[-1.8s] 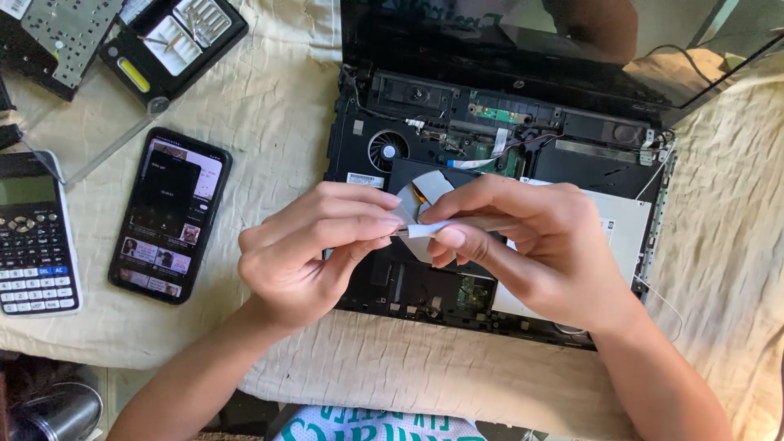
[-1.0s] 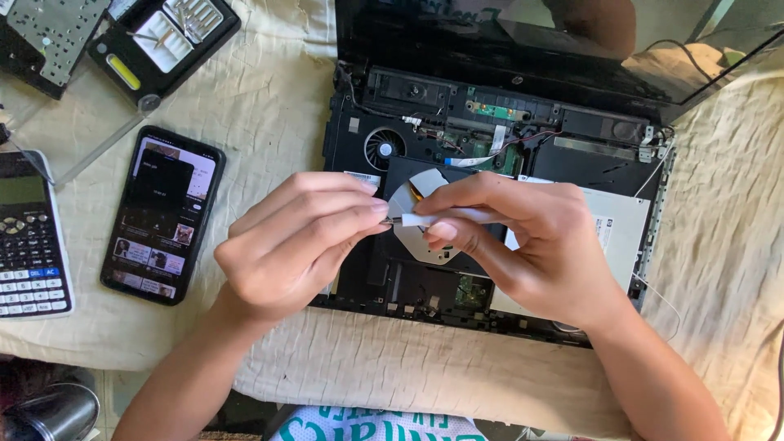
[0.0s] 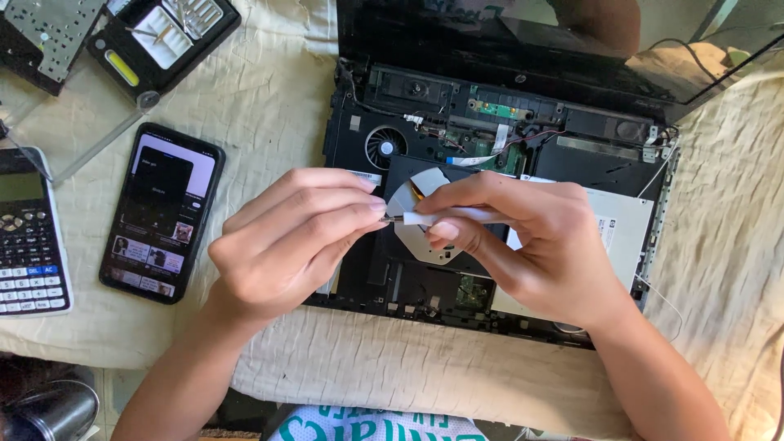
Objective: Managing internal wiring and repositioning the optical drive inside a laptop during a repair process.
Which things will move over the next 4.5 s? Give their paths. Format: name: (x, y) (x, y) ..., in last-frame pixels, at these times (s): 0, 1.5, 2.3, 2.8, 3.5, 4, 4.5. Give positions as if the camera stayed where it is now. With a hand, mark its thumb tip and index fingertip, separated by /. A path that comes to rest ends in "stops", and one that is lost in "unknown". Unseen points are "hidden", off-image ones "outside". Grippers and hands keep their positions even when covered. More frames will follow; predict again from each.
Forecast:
slim silver-white screwdriver: (458, 217) (495, 222) (484, 221) (486, 222) (488, 219) (501, 222) (486, 225)
left hand: (383, 223)/(380, 207) (470, 233)/(482, 217) (473, 219)/(475, 222) (481, 237)/(479, 222) (484, 220)/(481, 216) (493, 246)/(490, 217) (484, 229)/(495, 216)
right hand: (434, 232)/(427, 210) (488, 237)/(521, 240) (480, 225)/(518, 232) (480, 228)/(521, 235) (493, 234)/(508, 222) (479, 215)/(542, 242) (484, 227)/(544, 250)

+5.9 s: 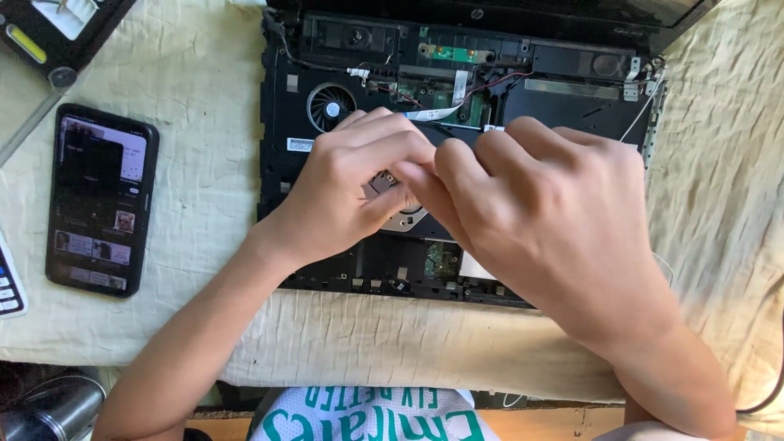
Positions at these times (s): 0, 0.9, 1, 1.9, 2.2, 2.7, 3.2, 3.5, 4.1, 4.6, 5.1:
slim silver-white screwdriver: hidden hidden hidden hidden (443, 179) (424, 179) (426, 176) (310, 211) (263, 194) (259, 193) (293, 193)
left hand: (440, 190)/(435, 173) (435, 196)/(441, 181) (441, 204)/(440, 179) (428, 171)/(441, 175) (420, 175)/(427, 178) (412, 163)/(438, 154) (271, 101)/(322, 87) (268, 120)/(305, 134) (257, 137)/(299, 143) (271, 205)/(297, 179) (280, 207)/(300, 188)
right hand: (404, 165)/(484, 199) (450, 166)/(473, 200) (428, 165)/(483, 211) (428, 162)/(477, 209) (411, 155)/(471, 229) (440, 172)/(462, 197) (434, 172)/(453, 193) (322, 224)/(320, 218) (265, 198)/(278, 197) (266, 196)/(270, 191) (265, 196)/(272, 193)

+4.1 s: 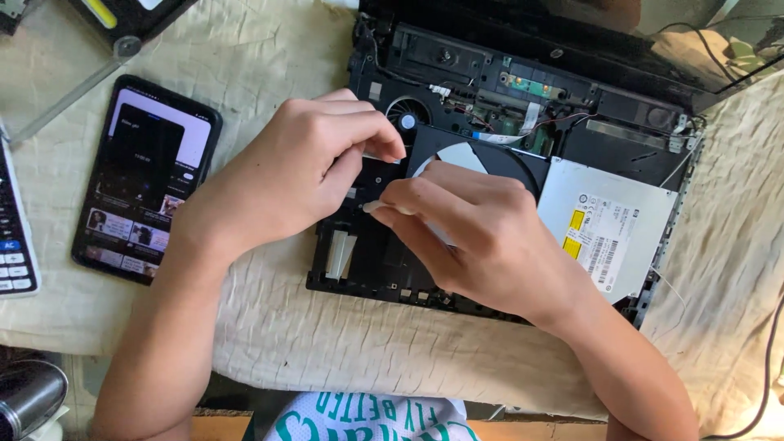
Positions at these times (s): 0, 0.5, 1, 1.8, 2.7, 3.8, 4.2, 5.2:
slim silver-white screwdriver: (380, 207) (374, 205) (398, 207) (357, 202) (378, 210) (364, 215) stops
left hand: (357, 146)/(397, 157) (362, 215)/(392, 192) (377, 219)/(394, 202) (375, 225)/(380, 206) (387, 233)/(393, 213) (379, 234)/(391, 212) (399, 244)/(365, 205) (393, 240)/(369, 208)
right hand: (380, 211)/(395, 212) (379, 209)/(386, 205) (377, 209)/(387, 207) (346, 215)/(377, 216) (373, 237)/(365, 217) (359, 228)/(367, 229) (366, 219)/(393, 226) (361, 220)/(383, 206)

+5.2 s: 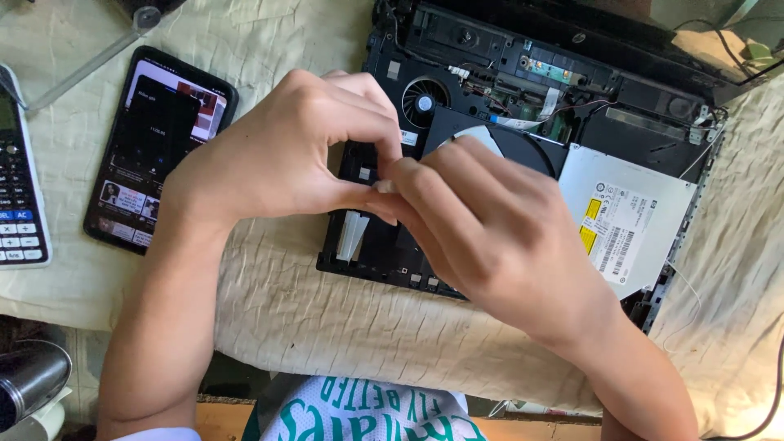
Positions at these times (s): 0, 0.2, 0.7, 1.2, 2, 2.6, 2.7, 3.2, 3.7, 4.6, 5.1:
slim silver-white screwdriver: (385, 186) (394, 188) (422, 196) (531, 229) (528, 241) (525, 244) (525, 246) (527, 245) (524, 242) (519, 233) (521, 235)
left hand: (409, 218)/(386, 184) (400, 223)/(392, 183) (427, 219)/(424, 178) (515, 244)/(528, 212) (513, 241)/(523, 224) (511, 243)/(523, 228) (512, 244)/(523, 229) (513, 245)/(522, 231) (513, 244)/(521, 230) (526, 239)/(516, 229) (539, 253)/(537, 225)
right hand: (380, 189)/(403, 177) (396, 192)/(391, 193) (429, 207)/(441, 203) (549, 226)/(572, 250) (533, 252)/(582, 282) (530, 259)/(571, 284) (530, 260)/(569, 283) (535, 257)/(568, 274) (531, 252)/(569, 275) (488, 247)/(565, 264) (496, 237)/(575, 278)

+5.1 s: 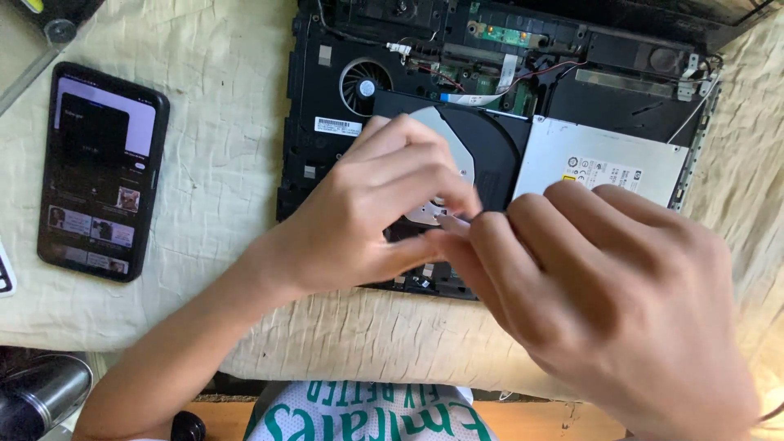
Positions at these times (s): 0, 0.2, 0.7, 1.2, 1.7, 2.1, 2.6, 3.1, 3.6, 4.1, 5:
slim silver-white screwdriver: (454, 225) (459, 228) (452, 221) (449, 221) (445, 222) (443, 222) (448, 223) (454, 225) (460, 226) (770, 185) outside
silver optical drive with open black tray: (522, 186) (522, 186) (522, 186) (522, 186) (522, 186) (522, 186) (522, 186) (522, 186) (522, 186) (553, 190) (548, 144)
left hand: (466, 246)/(475, 211) (467, 229)/(465, 220) (461, 230)/(442, 226) (449, 222)/(460, 221) (457, 212)/(459, 221) (464, 234)/(447, 219) (457, 210)/(460, 222) (447, 197)/(429, 229) (454, 220)/(462, 218) (456, 242)/(458, 46) (451, 175)/(498, 26)
right hand: (430, 228)/(519, 269) (439, 253)/(515, 252) (434, 227)/(503, 245) (466, 221)/(490, 260) (461, 256)/(466, 231) (461, 228)/(488, 244) (474, 227)/(494, 255) (496, 217)/(482, 240) (457, 236)/(492, 266) (774, 216)/outside outside

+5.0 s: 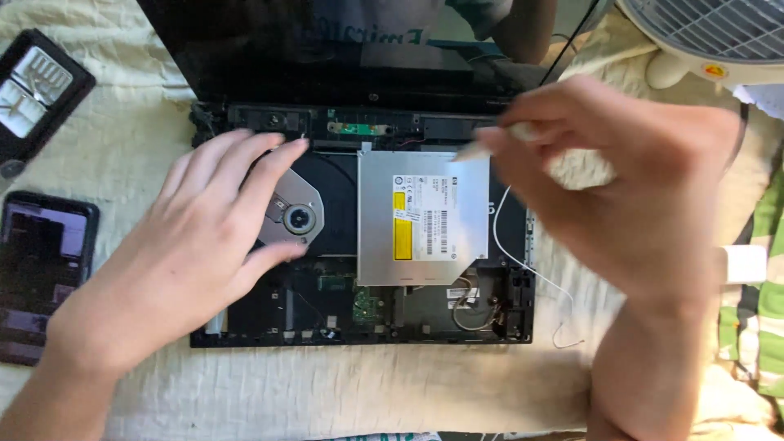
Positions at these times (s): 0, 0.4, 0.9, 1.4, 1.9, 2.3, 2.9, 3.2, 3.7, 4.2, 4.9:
slim silver-white screwdriver: (496, 142) (400, 142) (381, 135) (375, 133) (356, 146) (378, 134) (372, 134) (360, 149) (362, 149) (355, 147) (377, 134)
left hand: (298, 249)/(297, 146) (363, 154)/(389, 144) (334, 149)/(371, 140) (345, 146)/(369, 143) (357, 152)/(372, 141) (369, 146)/(369, 146) (368, 149)/(371, 137) (377, 156)/(375, 140) (373, 155)/(374, 141) (373, 152)/(372, 143) (375, 153)/(373, 135)
right hand: (479, 128)/(500, 137) (384, 134)/(412, 155) (369, 122)/(381, 141) (364, 119)/(380, 141) (348, 131)/(360, 132) (354, 122)/(405, 148) (344, 136)/(402, 124) (410, 141)/(362, 143) (384, 142)/(362, 139) (375, 137)/(352, 129) (345, 132)/(392, 121)

